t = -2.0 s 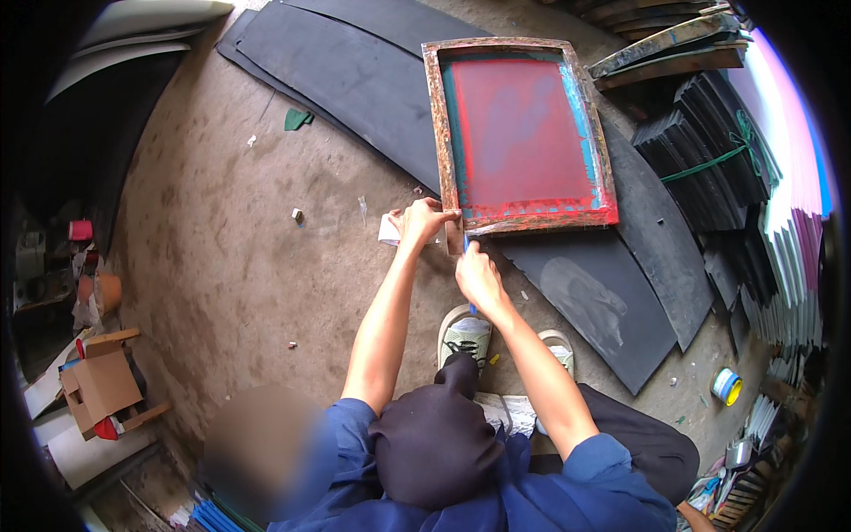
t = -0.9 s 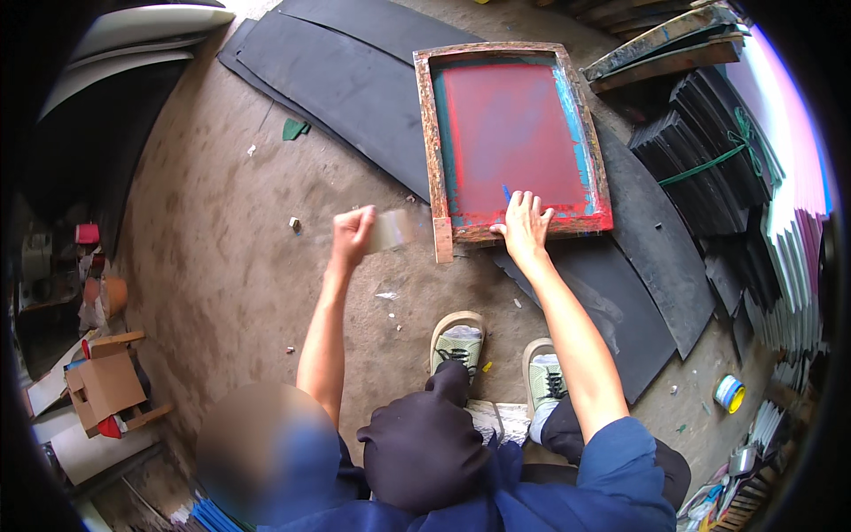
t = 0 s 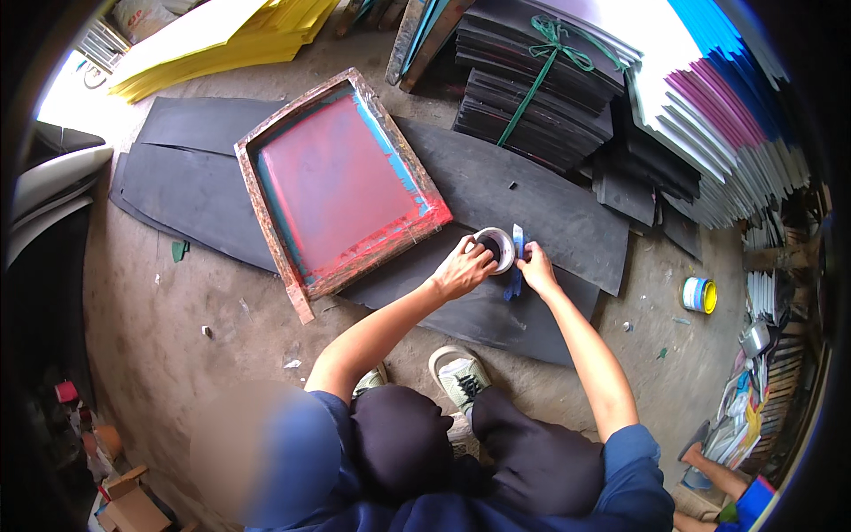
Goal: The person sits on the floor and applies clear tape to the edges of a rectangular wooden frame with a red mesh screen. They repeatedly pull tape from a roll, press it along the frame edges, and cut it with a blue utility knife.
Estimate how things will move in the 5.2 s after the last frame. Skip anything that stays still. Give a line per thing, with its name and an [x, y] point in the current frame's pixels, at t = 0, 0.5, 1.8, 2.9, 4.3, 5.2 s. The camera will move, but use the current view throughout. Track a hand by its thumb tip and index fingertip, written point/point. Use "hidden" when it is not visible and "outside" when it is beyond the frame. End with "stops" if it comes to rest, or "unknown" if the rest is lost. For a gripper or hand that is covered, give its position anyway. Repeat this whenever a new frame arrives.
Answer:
blue utility knife: [516, 263] [507, 285] stops
left hand: [484, 271]/[491, 264] [340, 264]/[338, 251] [299, 284]/[296, 279] [307, 276]/[306, 276] [310, 273]/[308, 268] [436, 233]/[417, 200]
right hand: [515, 259]/[523, 246] [433, 210]/[427, 197] [436, 195]/[440, 189] [430, 205]/[429, 201] [429, 204]/[417, 189] [432, 190]/[436, 171]

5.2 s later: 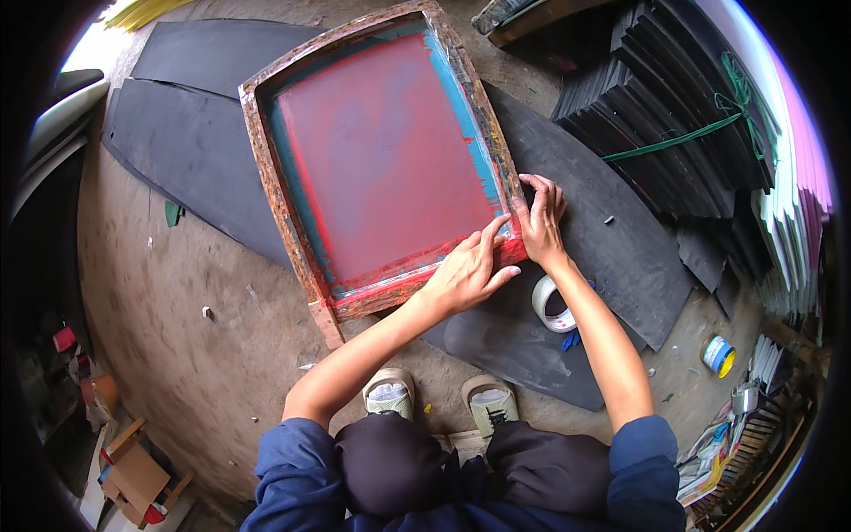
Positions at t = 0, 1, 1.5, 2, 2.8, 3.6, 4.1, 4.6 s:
left hand: [515, 272]/[499, 217] [496, 233]/[484, 198] [494, 237]/[481, 206] [482, 221]/[481, 190] [325, 259]/[293, 240] [307, 256]/[298, 239] stops
right hand: [516, 201]/[526, 176] [513, 202]/[523, 179] [513, 201]/[523, 179] [509, 196]/[519, 174] [482, 240]/[469, 197] [360, 275]/[347, 232] [430, 262]/[432, 252] [355, 292]/[359, 283]

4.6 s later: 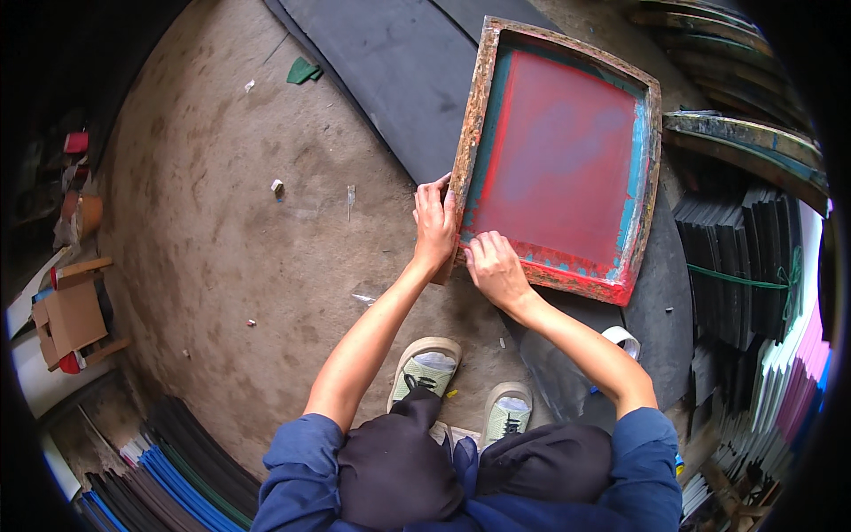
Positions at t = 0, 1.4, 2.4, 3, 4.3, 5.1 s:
roll of clear tape: [621, 344] [621, 344] [621, 344] [615, 350] [712, 502] [647, 446]
left hand: [452, 194]/[449, 176] [459, 259]/[473, 240] [517, 272]/[553, 254] [589, 340]/[605, 340] [654, 432]/[678, 427] [618, 403]/[623, 384]
right hand: [469, 254]/[477, 248] [599, 295]/[597, 273] [674, 322]/[683, 307] [631, 343]/[635, 330] [701, 429]/[776, 435] [689, 361]/[705, 355]

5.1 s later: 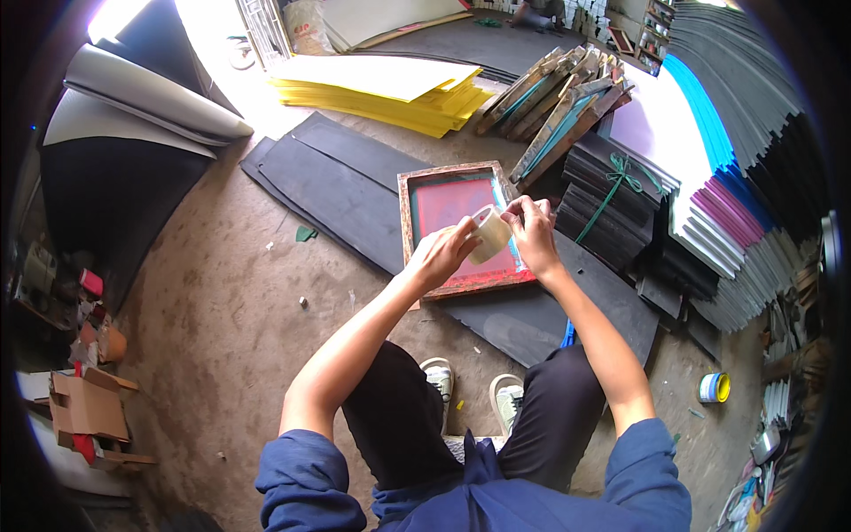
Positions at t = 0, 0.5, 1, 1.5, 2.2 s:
right hand: [503, 218]/[510, 212] [507, 229]/[500, 218] [510, 230]/[507, 226] [531, 221]/[530, 216] [502, 228]/[514, 211]

